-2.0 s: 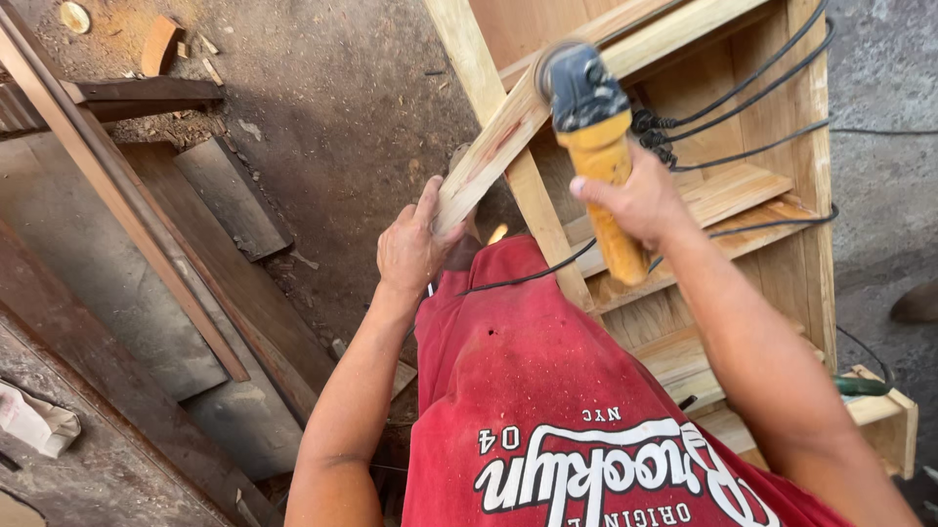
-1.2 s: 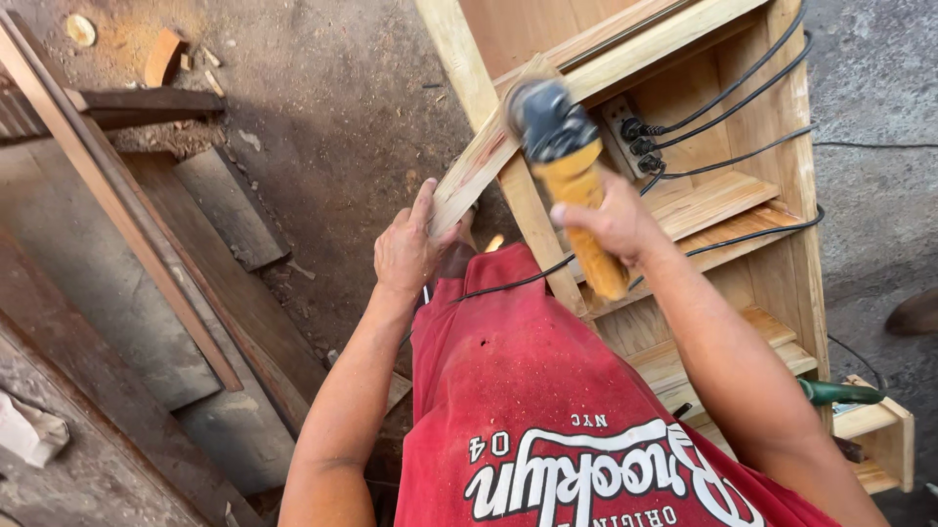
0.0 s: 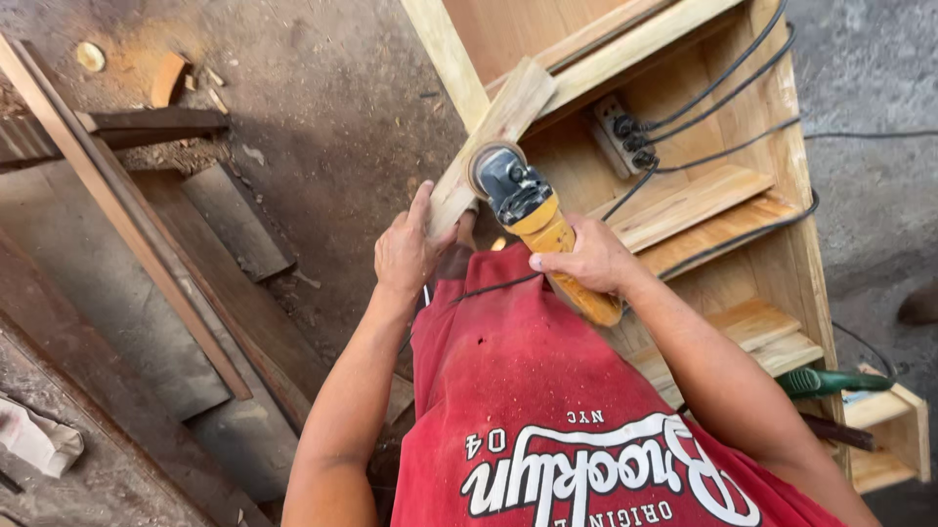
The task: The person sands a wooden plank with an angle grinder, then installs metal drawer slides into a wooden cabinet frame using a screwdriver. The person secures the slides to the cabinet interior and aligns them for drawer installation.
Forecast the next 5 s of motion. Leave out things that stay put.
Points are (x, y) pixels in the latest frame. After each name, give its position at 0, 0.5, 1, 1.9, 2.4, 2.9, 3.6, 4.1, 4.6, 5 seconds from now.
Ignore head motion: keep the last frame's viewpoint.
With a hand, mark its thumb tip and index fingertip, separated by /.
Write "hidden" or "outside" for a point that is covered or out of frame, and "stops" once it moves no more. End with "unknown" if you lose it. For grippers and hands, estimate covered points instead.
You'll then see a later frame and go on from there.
yellow angle grinder: (539, 227) (581, 162) (591, 143) (532, 211) (573, 170) (604, 169) (581, 219) (537, 229) (605, 153) (583, 180)
left hand: (454, 235)/(425, 185) (456, 231)/(426, 181) (455, 230)/(427, 177) (457, 229)/(428, 177) (455, 232)/(426, 182) (461, 226)/(431, 180) (432, 242)/(422, 189) (444, 249)/(418, 220) (439, 249)/(419, 216) (439, 248)/(420, 206)
right hand: (539, 264)/(540, 239) (565, 194)/(567, 175) (572, 176)/(576, 160) (534, 245)/(532, 211) (560, 206)/(557, 192) (589, 204)/(586, 182) (571, 259)/(570, 227) (534, 264)/(536, 227) (582, 187)/(584, 176) (566, 212)/(571, 192)

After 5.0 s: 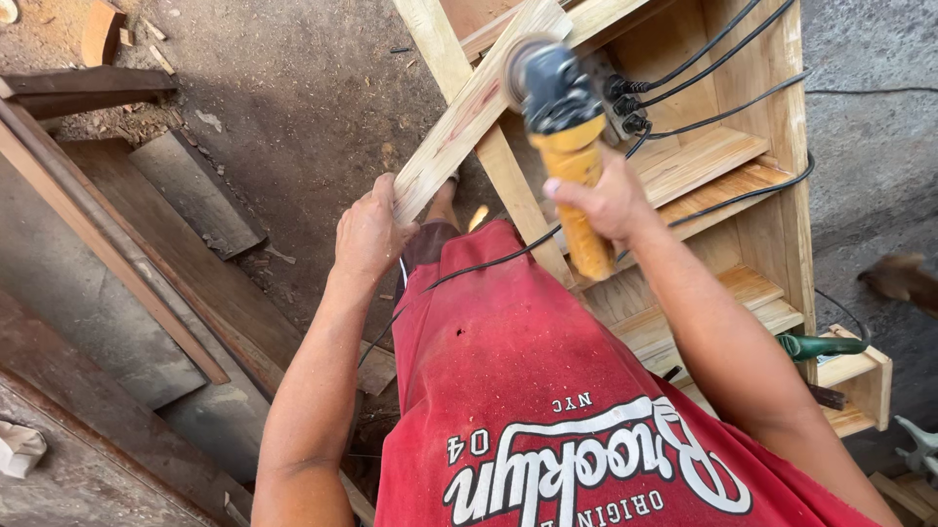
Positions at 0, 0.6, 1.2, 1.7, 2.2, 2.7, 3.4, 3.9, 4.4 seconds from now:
yellow angle grinder: (569, 151) (560, 152) (531, 155) (556, 157) (543, 146) (534, 182) (600, 92) (574, 124) (556, 175)
short pale wooden plank: (475, 111) (470, 111) (469, 110) (475, 107) (474, 115) (473, 103) (485, 94) (477, 101) (478, 103)
right hand: (550, 188)/(555, 164) (549, 189)/(553, 160) (524, 193)/(526, 158) (540, 194)/(539, 162) (526, 184)/(531, 152) (525, 222)/(527, 189) (579, 132)/(582, 116) (559, 159)/(556, 140) (545, 212)/(542, 174)

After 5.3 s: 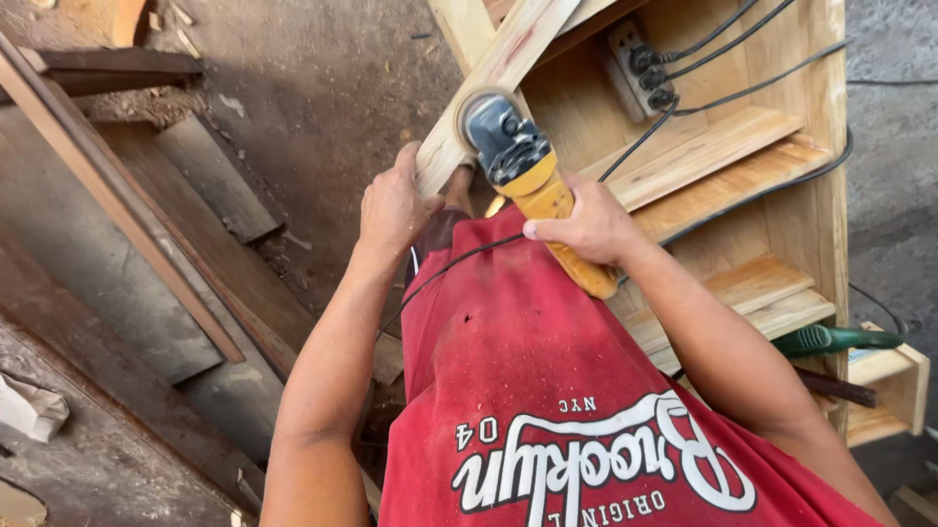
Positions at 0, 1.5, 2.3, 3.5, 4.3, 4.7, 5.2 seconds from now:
yellow angle grinder: (532, 186) (642, 166) (572, 137) (488, 182) (646, 53) (692, 62) (654, 46)
short pale wooden plank: (498, 73) (497, 60) (496, 63) (475, 41) (465, 51) (472, 31) (465, 16)
left hand: (435, 204)/(414, 147) (422, 167)/(407, 151) (417, 171)/(413, 165) (405, 133)/(399, 109) (401, 131)/(401, 108) (398, 121)/(380, 82) (631, 243)/(678, 222)
right hand: (531, 228)/(531, 192) (631, 223)/(625, 189) (566, 186)/(568, 149) (513, 236)/(498, 189) (646, 86)/(635, 80) (685, 121)/(664, 91) (645, 104)/(617, 91)

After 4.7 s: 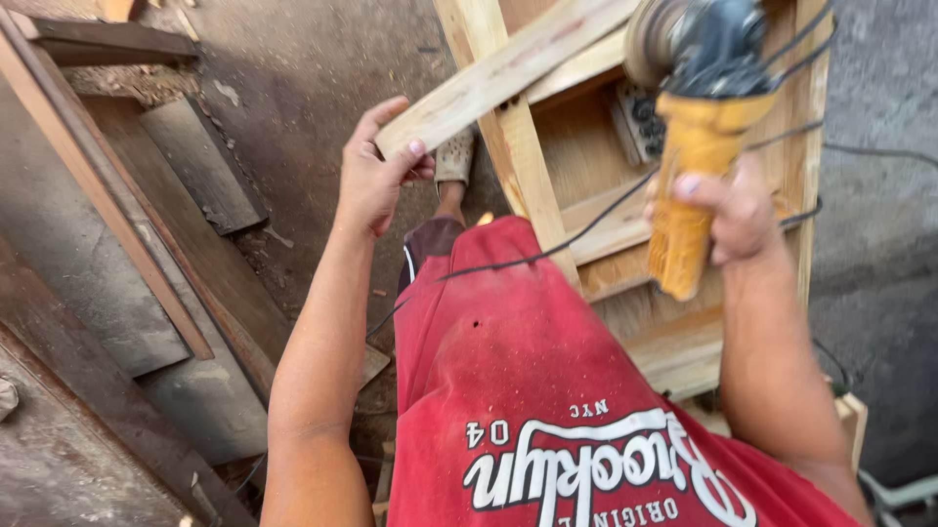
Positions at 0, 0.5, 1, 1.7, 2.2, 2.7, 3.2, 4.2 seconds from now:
yellow angle grinder: (708, 132) (671, 116) (741, 114) outside outside outside outside (617, 10)
short pale wooden plank: (509, 70) (523, 72) (523, 72) (446, 106) (376, 146) (378, 141) (392, 140) (585, 453)
left hand: (418, 138)/(403, 98) (630, 285)/(677, 272) (660, 278)/(627, 220) (382, 192)/(383, 130) (325, 230)/(318, 168) (321, 227)/(319, 162) (320, 222)/(322, 155) (496, 416)/(528, 393)
right hand: (691, 179)/(674, 147) (661, 162)/(634, 144) (703, 172)/(691, 124) (613, 23)/outside (578, 2)/outside (577, 14)/outside outside (629, 522)/(654, 492)

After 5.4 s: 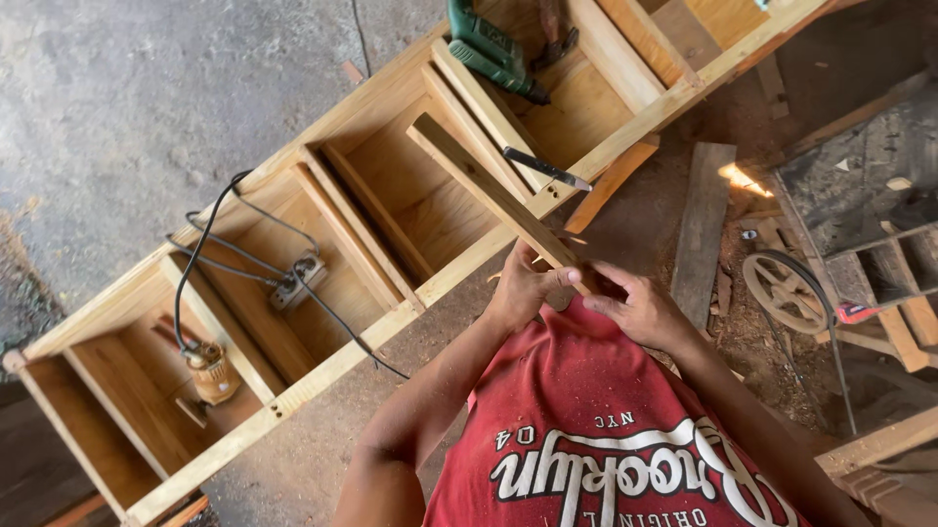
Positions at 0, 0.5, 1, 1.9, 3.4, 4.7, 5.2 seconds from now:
short pale wooden plank: (501, 202) (570, 222) (718, 128) (593, 71) (572, 192) (565, 198) (561, 198)
left hand: (579, 272)/(566, 232) (491, 190)/(466, 159) (588, 210)/(580, 200) (676, 144)/(657, 124) (462, 208)/(455, 200) (461, 225)/(453, 219) (459, 247)/(450, 239)
right hand: (586, 304)/(590, 263) (665, 280)/(651, 258) (833, 67)/(827, 53) (699, 119)/(676, 89) (667, 171)/(652, 165) (660, 171)/(643, 166) (661, 154)/(641, 152)

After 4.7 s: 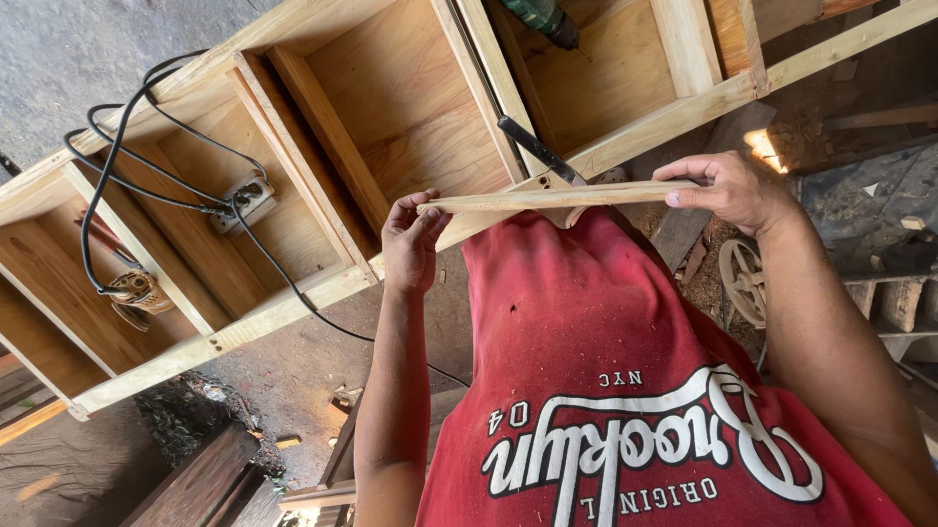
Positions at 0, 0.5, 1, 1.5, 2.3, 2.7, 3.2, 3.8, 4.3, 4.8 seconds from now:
yellow angle grinder: (139, 293) (139, 293) hidden hidden (164, 270) (149, 271) (39, 291) (155, 278) (200, 290) (208, 284)
short pale wooden plank: (557, 198) (552, 201) (521, 260) (400, 352) (208, 441) (237, 403) (222, 293) (164, 358) (164, 358) (194, 307)
left hand: (432, 208)/(424, 196) (423, 239)/(416, 224) (425, 364)/(405, 357) (353, 464)/(343, 445) (249, 497)/(227, 507) (271, 472)/(270, 467) (255, 369)/(262, 363) (247, 325)/(189, 320) (238, 371)/(207, 377) (262, 367)/(255, 368)
right hand: (670, 200)/(656, 180) (678, 188)/(659, 171) (646, 155)/(636, 168) (445, 249)/(454, 256) (183, 271)/(147, 252) (166, 285)/(125, 256) (80, 363)/(94, 323) (159, 318)/(174, 295) (216, 328)/(220, 312) (218, 319)/(214, 302)

